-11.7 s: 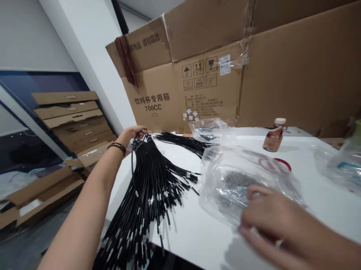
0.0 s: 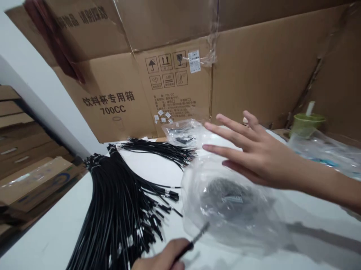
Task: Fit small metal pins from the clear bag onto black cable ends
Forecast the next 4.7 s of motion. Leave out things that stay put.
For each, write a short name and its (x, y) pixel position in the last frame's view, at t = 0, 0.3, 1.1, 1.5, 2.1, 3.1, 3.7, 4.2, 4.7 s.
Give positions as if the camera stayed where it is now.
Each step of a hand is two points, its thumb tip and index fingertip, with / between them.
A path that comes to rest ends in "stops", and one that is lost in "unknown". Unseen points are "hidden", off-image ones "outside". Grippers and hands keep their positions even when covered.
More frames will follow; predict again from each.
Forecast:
right hand: (225, 159)/(205, 150) (265, 265)/(243, 243) unknown

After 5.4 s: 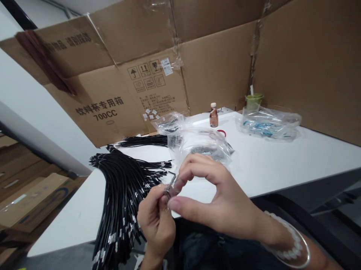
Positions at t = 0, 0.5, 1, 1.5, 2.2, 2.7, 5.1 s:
black cable with stripped end: (167, 196) (165, 195) (160, 197) (164, 206) (160, 193) (164, 188) (153, 218)
left hand: (167, 196)/(172, 193) (163, 200)/(173, 196) (159, 199)/(167, 198) (171, 204)/(179, 200) (159, 192)/(164, 191) (160, 187)/(167, 183) unknown
right hand: (163, 201)/(177, 200) (165, 192)/(174, 203) (150, 195)/(161, 192) (151, 219)/(167, 200) (167, 209)/(170, 199) (170, 188)/(178, 196) (146, 247)/(168, 221)

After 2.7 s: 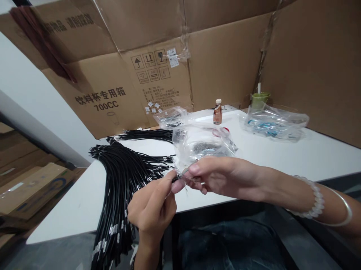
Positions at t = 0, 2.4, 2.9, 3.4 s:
black cable with stripped end: (174, 179) (168, 209) (168, 194) (171, 192)
right hand: (185, 179)/(192, 188) (165, 240)/(183, 213) (168, 212)/(177, 197) (168, 212)/(187, 197)

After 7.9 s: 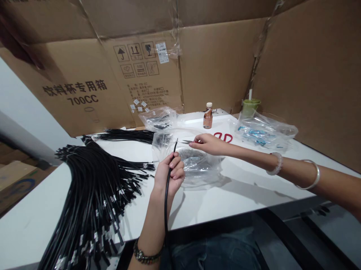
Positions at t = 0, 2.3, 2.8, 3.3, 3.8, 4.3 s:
black cable with stripped end: (167, 191) hidden hidden hidden (170, 171) (176, 177)
small red-handled snips: (193, 143) (197, 132) (198, 132) (196, 136) (196, 137) (200, 136)
right hand: (187, 144)/(196, 149) (191, 136)/(198, 137) (191, 132)/(197, 138) (189, 137)/(195, 140) (192, 137)/(195, 142) (198, 136)/(199, 145)

